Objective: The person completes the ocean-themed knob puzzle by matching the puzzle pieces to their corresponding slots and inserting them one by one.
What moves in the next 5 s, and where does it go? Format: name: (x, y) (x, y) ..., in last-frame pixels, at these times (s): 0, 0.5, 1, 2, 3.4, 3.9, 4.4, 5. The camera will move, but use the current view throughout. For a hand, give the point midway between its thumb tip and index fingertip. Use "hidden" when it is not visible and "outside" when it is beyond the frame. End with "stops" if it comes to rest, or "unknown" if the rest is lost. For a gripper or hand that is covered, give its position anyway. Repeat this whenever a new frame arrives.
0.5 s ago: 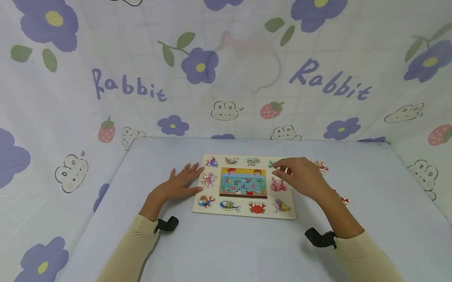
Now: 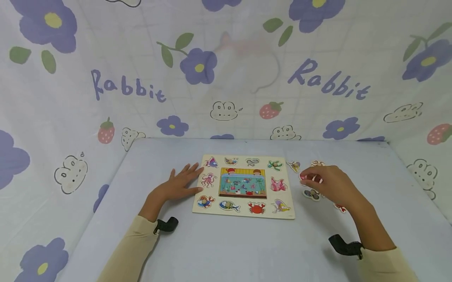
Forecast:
gray eel puzzle piece: (311, 194) (311, 194) (311, 194) (307, 196) (303, 193) (303, 193) (299, 188) (276, 173)
right hand: (298, 178) (305, 183) (308, 191) (305, 192) (301, 190) (301, 190) (297, 186) (277, 172)

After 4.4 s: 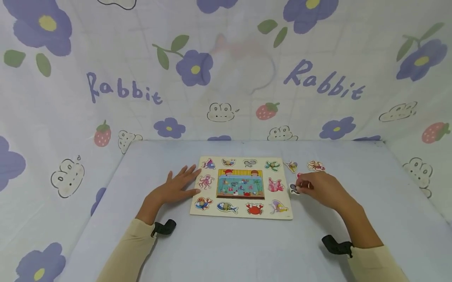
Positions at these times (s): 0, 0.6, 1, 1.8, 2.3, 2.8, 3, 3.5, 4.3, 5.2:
gray eel puzzle piece: (296, 188) (273, 173) (260, 167) (249, 162) stops
right hand: (294, 186) (274, 172) (262, 166) (251, 161) (250, 162) (250, 162) (250, 162) (267, 159) (311, 174) (319, 187)

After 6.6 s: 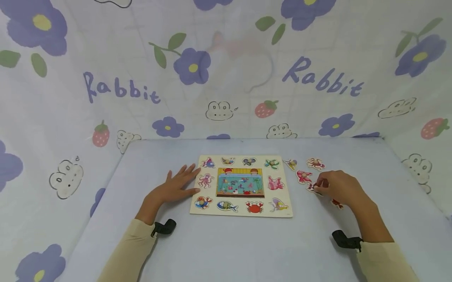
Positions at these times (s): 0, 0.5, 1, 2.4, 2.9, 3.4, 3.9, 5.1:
purple and red angelfish puzzle piece: (316, 189) (316, 189) (313, 188) (239, 169) (218, 166) (207, 164) stops
right hand: (311, 186) (311, 186) (310, 186) (243, 169) (224, 165) (216, 162) stops

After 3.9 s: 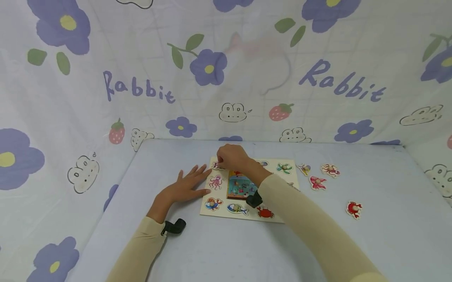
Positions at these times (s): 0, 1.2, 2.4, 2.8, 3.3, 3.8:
right hand: (224, 163) (224, 163) (254, 177) (274, 178) (296, 173) (310, 173)

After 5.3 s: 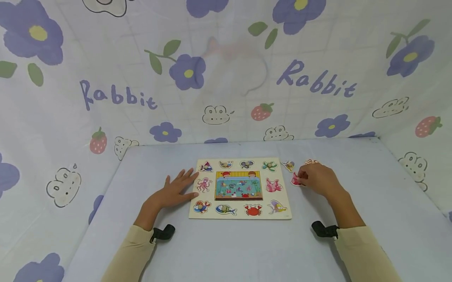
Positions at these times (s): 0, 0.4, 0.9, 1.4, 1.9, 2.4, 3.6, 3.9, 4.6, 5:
pink coral puzzle piece: (298, 179) (294, 178) (287, 178) (274, 184) stops
right hand: (296, 177) (293, 176) (286, 177) (276, 181) (274, 182) (272, 182) (272, 183) (272, 183) (279, 173) (299, 173)

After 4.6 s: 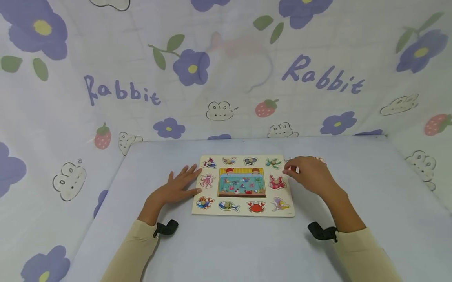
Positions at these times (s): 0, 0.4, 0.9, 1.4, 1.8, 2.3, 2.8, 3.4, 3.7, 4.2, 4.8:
red crab puzzle piece: (340, 199) (340, 199) (340, 199) (341, 199) (341, 200) (340, 200) (339, 199) (335, 198) (335, 197) (334, 197) (319, 193)
right hand: (283, 170) (304, 171) (333, 191) (336, 197) (335, 195) (334, 195) (333, 195) (331, 194) (331, 194) (330, 194) (317, 190)

